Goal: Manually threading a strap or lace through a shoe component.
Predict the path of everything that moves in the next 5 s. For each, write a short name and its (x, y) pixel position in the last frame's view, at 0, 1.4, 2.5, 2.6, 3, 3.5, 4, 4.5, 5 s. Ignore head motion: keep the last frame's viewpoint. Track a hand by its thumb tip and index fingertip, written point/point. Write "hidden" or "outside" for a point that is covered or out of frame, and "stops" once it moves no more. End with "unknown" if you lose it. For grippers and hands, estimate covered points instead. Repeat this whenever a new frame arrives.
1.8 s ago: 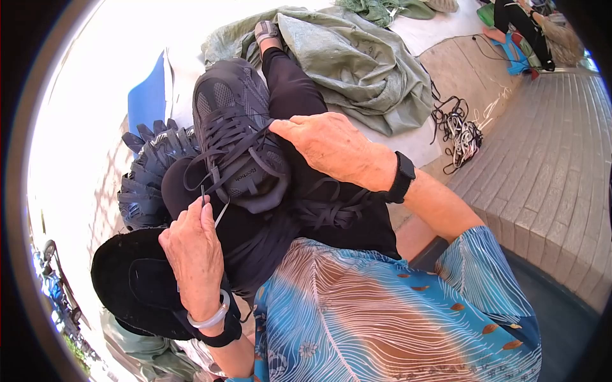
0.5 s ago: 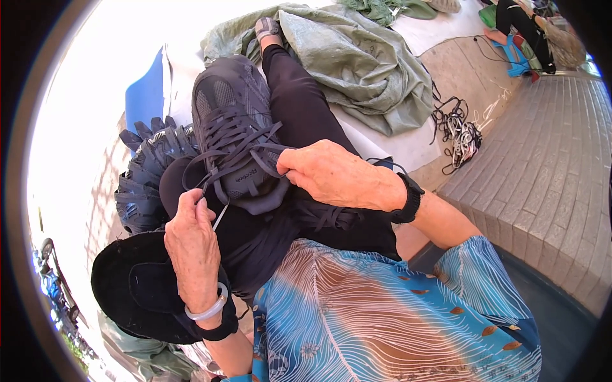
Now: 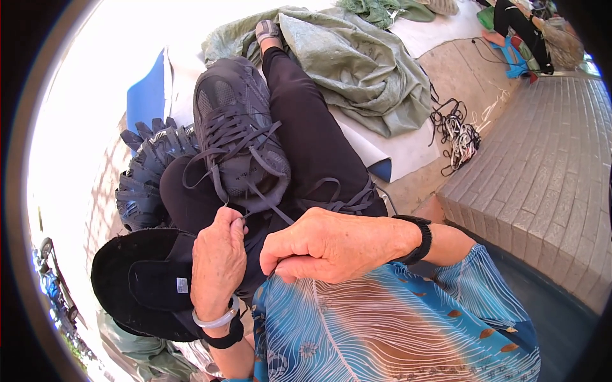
left hand: (237, 218)/(237, 220) (251, 210)/(264, 219) (233, 200)/(242, 201) (238, 206)/(249, 216) (243, 211)/(261, 223) (202, 200)/(216, 210) (182, 185)/(179, 183) (220, 201)/(223, 212) (200, 197)/(197, 196)
right hand: (288, 272)/(278, 273) (287, 203)/(276, 183) (248, 232)/(247, 244) (254, 252)/(254, 257) (266, 212)/(248, 172) (282, 183)/(287, 177) (381, 62)/(368, 99) (287, 176)/(297, 169) (287, 152)/(284, 145)

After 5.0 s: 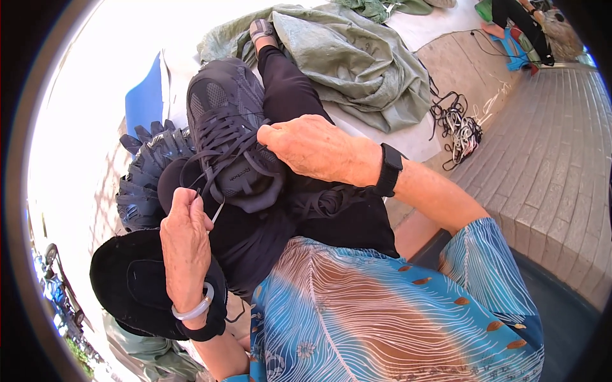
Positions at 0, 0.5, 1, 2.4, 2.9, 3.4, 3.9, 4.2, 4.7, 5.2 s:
dark gray shoe upper: (232, 134) (231, 135) (229, 136) (227, 135) (226, 131) (223, 112) (227, 135) (231, 132) (234, 131) (228, 133)
dark flat shoelace: (229, 148) (226, 150) (224, 145) (224, 142) (217, 140) (190, 155) (226, 142) (228, 136) (233, 137) (219, 139)
left hand: (196, 198)/(194, 197) (196, 197)/(194, 198) (196, 189)/(196, 186) (213, 185)/(206, 184) (213, 183)/(215, 174) (215, 181)/(214, 171) (211, 178)/(209, 174) (204, 156)/(199, 152) (200, 148)/(201, 138) (196, 170)/(192, 159)
right hand: (282, 151)/(279, 144) (272, 158)/(271, 152) (265, 151)/(272, 146) (263, 173)/(261, 160) (251, 173)/(255, 167) (198, 172)/(198, 168) (257, 178)/(258, 168) (316, 241)/(308, 217) (345, 224)/(335, 213) (255, 167)/(251, 150)

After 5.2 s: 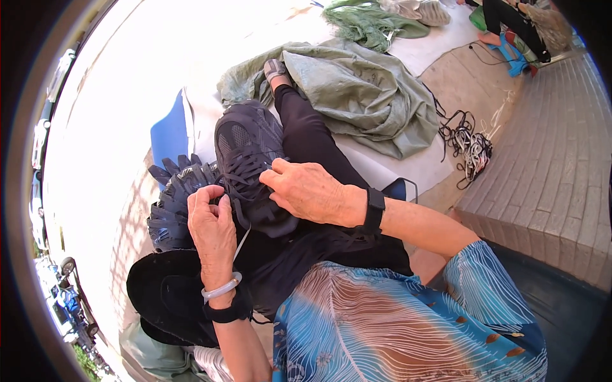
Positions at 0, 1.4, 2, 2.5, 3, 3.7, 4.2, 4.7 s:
dark gray shoe upper: (252, 167) (238, 263) (180, 279) (175, 275) (157, 266) (176, 266) (184, 267) (176, 278)
dark flat shoelace: (245, 172) (215, 274) hidden hidden hidden hidden hidden hidden
stack of black-lined shoe uppers: (174, 298) (169, 309) (179, 316) (191, 309) (175, 299) (158, 306) (189, 314) (192, 309)
left hand: (226, 198)/(222, 189) (260, 324)/(255, 304) (218, 328)/(228, 334) (182, 339)/(184, 329) (167, 324)/(168, 302) (171, 313)/(156, 294) (172, 317)/(148, 297) (169, 285)/(167, 281)
right hand: (277, 196)/(273, 182) (236, 290)/(242, 288) (196, 321)/(206, 317) (217, 331)/(198, 298) (183, 313)/(164, 285) (235, 298)/(215, 270) (284, 196)/(275, 163) (277, 198)/(264, 169)

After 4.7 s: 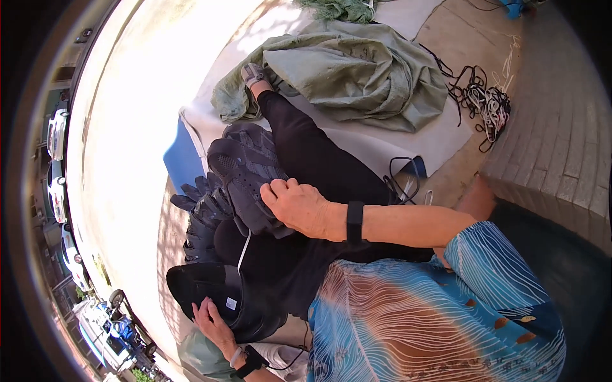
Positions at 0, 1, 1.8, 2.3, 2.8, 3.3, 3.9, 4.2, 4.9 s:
dark flat shoelace: hidden hidden hidden (386, 215) (395, 174) (474, 111) (275, 293) (290, 260) (309, 206)
bundle of dark shoelaces: (334, 246) (334, 246) (334, 246) (356, 237) (373, 209) (379, 210) (303, 265) stops
stack of black-lined shoe uppers: (234, 320) (208, 335) stops
left hand: (210, 305)/(209, 300) (270, 229)/(241, 209) (276, 234)/(239, 219) (366, 250)/(359, 225) (380, 226)/(374, 211) (378, 223)/(374, 212) (326, 249)/(284, 216) (219, 255)/(240, 255) (169, 290)/(182, 286)
right hand: (288, 211)/(266, 188) (298, 210)/(284, 193) (326, 174)/(323, 168) (391, 223)/(390, 214) (408, 155)/(412, 153) (537, 42)/(531, 39) (255, 271)/(254, 272) (299, 269)/(286, 242) (419, 97)/(427, 102)

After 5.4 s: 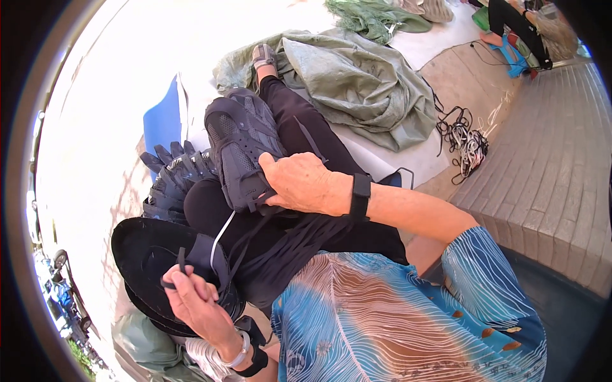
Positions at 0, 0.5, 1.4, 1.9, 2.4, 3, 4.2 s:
dark flat shoelace: (244, 239) (265, 211) (267, 211) (254, 202) (256, 199) (249, 203) (236, 157)
left hand: (175, 271)/(185, 264) (244, 200)/(258, 211) (208, 251)/(210, 250) (245, 213)/(254, 210) (246, 219)/(241, 210) (244, 208)/(261, 213) (215, 171)/(212, 168)
right hand: (268, 201)/(281, 172) (293, 192)/(287, 174) (283, 188)/(282, 187) (263, 206)/(261, 210) (266, 198)/(266, 205) (264, 204)/(261, 197) (251, 143)/(254, 143)

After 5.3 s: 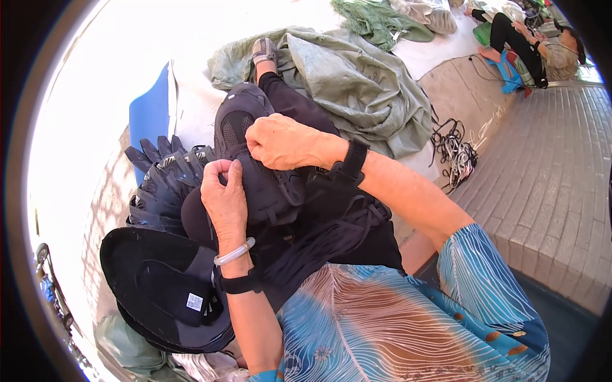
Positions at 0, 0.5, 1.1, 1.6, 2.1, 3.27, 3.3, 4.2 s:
dark flat shoelace: (241, 159) (243, 156) (244, 156) (241, 154) (238, 156) (213, 210) (213, 213) (264, 234)
left hand: (235, 162)/(231, 167) (236, 161)/(233, 165) (238, 161)/(235, 167) (238, 161)/(233, 162) (238, 162)/(232, 161) (199, 252)/(197, 217) (206, 255)/(204, 222) (269, 286)/(264, 273)
right hand: (258, 151)/(262, 152) (256, 149)/(260, 147) (257, 154)/(261, 152) (254, 151)/(253, 148) (254, 156)/(248, 151) (253, 228)/(240, 220) (252, 228)/(240, 225) (259, 199)/(246, 213)

